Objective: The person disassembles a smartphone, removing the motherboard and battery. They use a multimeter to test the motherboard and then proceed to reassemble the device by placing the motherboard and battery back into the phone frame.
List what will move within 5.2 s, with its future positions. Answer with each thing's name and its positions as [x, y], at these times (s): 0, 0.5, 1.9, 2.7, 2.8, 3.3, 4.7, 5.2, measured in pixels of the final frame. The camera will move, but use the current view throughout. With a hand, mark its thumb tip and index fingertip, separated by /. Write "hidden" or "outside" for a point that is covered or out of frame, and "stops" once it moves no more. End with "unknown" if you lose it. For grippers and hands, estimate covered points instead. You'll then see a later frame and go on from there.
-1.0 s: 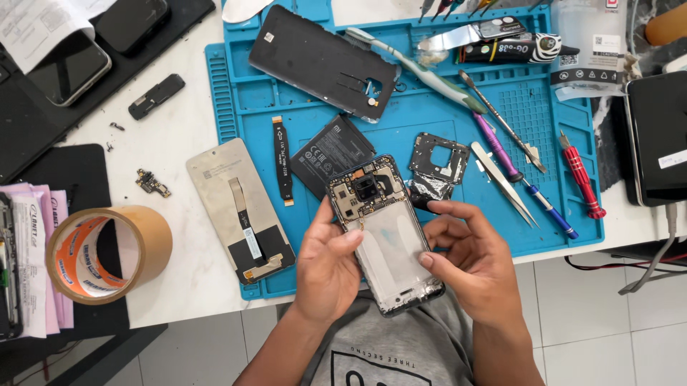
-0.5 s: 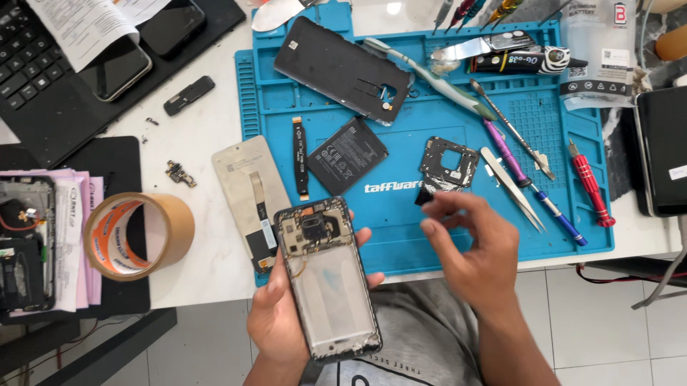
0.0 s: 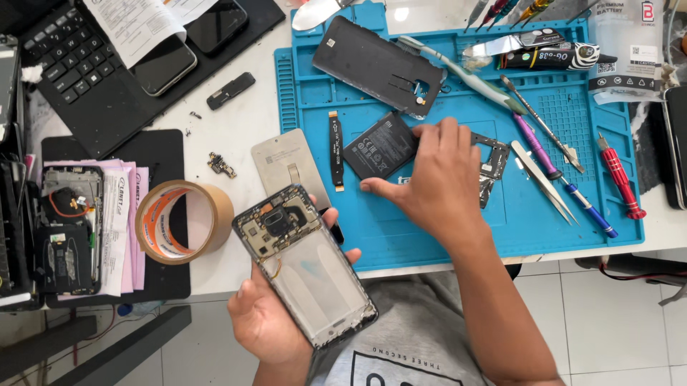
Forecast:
opened smartphone frame with motherboard: [305, 266] [327, 266] [370, 248] [382, 252] [380, 252] [404, 260] stops
black phone battery: [380, 148] [433, 195] [388, 270] [389, 272] [388, 273] [410, 279] [418, 278] [415, 277]
left hand: [249, 279]/[283, 203] [269, 277]/[304, 204] [319, 265]/[340, 199] [325, 248]/[360, 196] [324, 247]/[358, 193] [409, 287]/[404, 210] [401, 248]/[404, 214] [395, 251]/[401, 225]
right hand: [363, 185]/[420, 135] [446, 192]/[471, 152] [398, 257]/[408, 245] [405, 306]/[402, 267] [405, 306]/[402, 272] [428, 292]/[426, 272] [431, 266]/[452, 226] [428, 266]/[446, 231]

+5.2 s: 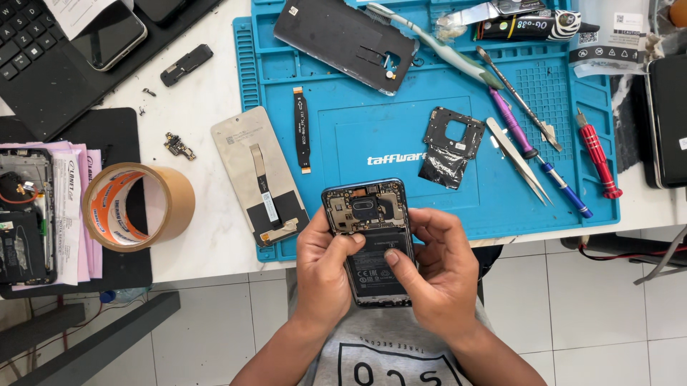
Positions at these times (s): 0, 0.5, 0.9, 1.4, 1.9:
opened smartphone frame with motherboard: [369, 242] [371, 239] [375, 234] [367, 235] [354, 226]
black phone battery: [376, 264] [378, 261] [382, 253] [374, 253] [363, 247]
left hand: [358, 237]/[364, 210] [356, 234]/[360, 198] [343, 227]/[361, 188] [348, 218]/[352, 193] [328, 234]/[335, 182]
right hand: [392, 251]/[411, 215] [392, 247]/[409, 210] [394, 237]/[411, 201] [391, 236]/[401, 202] [385, 255]/[391, 220]

